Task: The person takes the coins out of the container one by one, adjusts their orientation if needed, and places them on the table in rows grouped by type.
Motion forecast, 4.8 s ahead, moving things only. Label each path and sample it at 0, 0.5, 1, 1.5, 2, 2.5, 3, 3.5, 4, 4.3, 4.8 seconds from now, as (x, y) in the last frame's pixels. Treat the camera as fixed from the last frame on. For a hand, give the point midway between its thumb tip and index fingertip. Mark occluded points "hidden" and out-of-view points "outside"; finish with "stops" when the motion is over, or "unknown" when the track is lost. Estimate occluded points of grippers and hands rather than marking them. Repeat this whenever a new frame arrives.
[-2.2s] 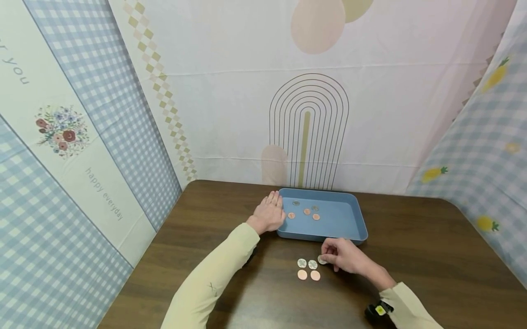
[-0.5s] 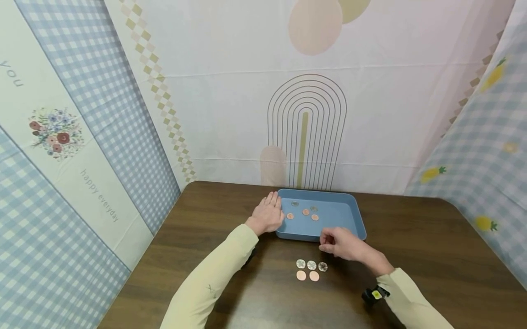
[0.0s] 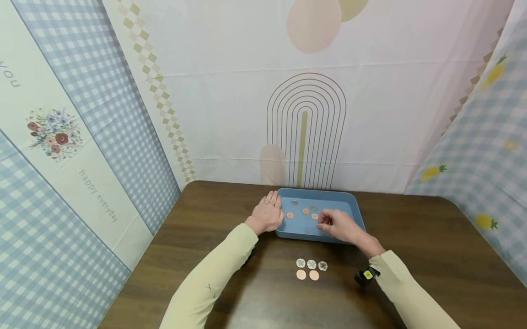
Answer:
copper coin: (315, 217) (315, 217) (315, 217) (314, 217) (316, 216) (316, 218) (318, 218) (319, 227) (322, 238) (326, 244) (329, 260)
right hand: (321, 226) (317, 217) (316, 216) (316, 216) (316, 216) (318, 216) (320, 219) (320, 228) (325, 239) (327, 245) (331, 257)

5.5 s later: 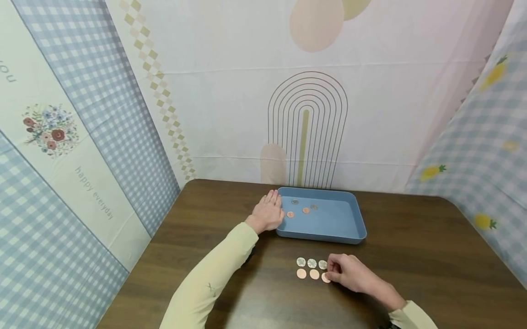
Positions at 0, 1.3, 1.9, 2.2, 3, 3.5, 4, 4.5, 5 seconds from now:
right hand: (329, 273) (318, 232) (316, 223) (315, 219) (315, 211) (315, 213) stops

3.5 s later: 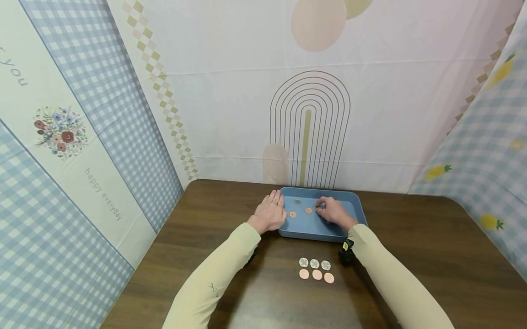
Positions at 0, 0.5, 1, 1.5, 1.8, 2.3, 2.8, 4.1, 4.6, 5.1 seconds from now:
silver coin: (317, 208) (316, 209) (316, 209) (318, 211) (320, 214) (324, 220) (327, 225) (337, 267) (336, 270) (338, 266)
right hand: (318, 208) (318, 209) (318, 208) (321, 210) (322, 213) (327, 219) (330, 225) (339, 265) (338, 267) (332, 257)

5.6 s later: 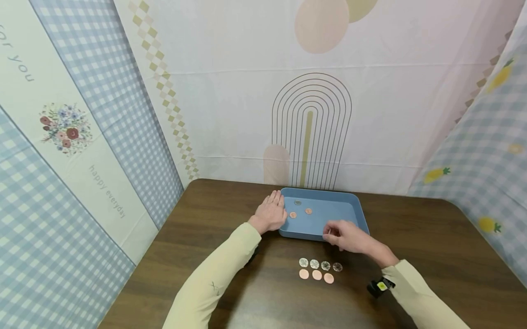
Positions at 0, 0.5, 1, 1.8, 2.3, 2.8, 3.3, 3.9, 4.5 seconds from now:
copper coin: (309, 211) (309, 211) (309, 211) (309, 211) (308, 211) (309, 214) (311, 214) (316, 214) (324, 220)
right hand: (326, 238) (320, 222) (314, 212) (310, 206) (309, 210) (311, 213) (312, 213) (317, 214) (326, 221)

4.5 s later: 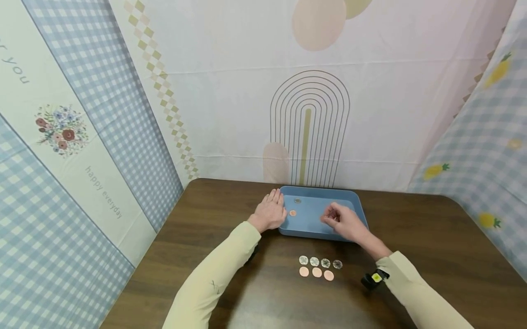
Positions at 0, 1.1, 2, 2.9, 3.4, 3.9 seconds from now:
copper coin: (324, 218) (331, 272) (336, 286) (340, 283) stops
right hand: (325, 219) (333, 270) (337, 282) (338, 261) (324, 241) (309, 226)

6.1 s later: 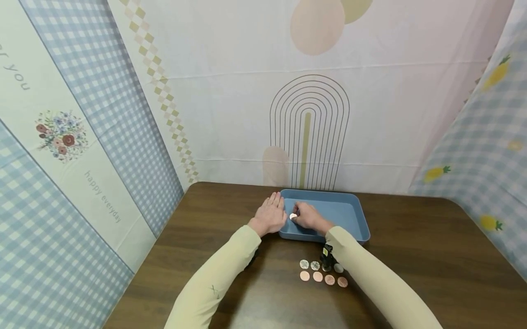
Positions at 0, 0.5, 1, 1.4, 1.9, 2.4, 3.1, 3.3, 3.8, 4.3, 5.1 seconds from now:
copper coin: (293, 217) (293, 219) (295, 221) (299, 228) (310, 237) (326, 248) (343, 275) (346, 284) (350, 295) stops
right hand: (295, 216) (294, 218) (295, 220) (300, 228) (311, 237) (328, 247) (345, 274) (348, 283) (351, 291) (351, 288) (335, 259)

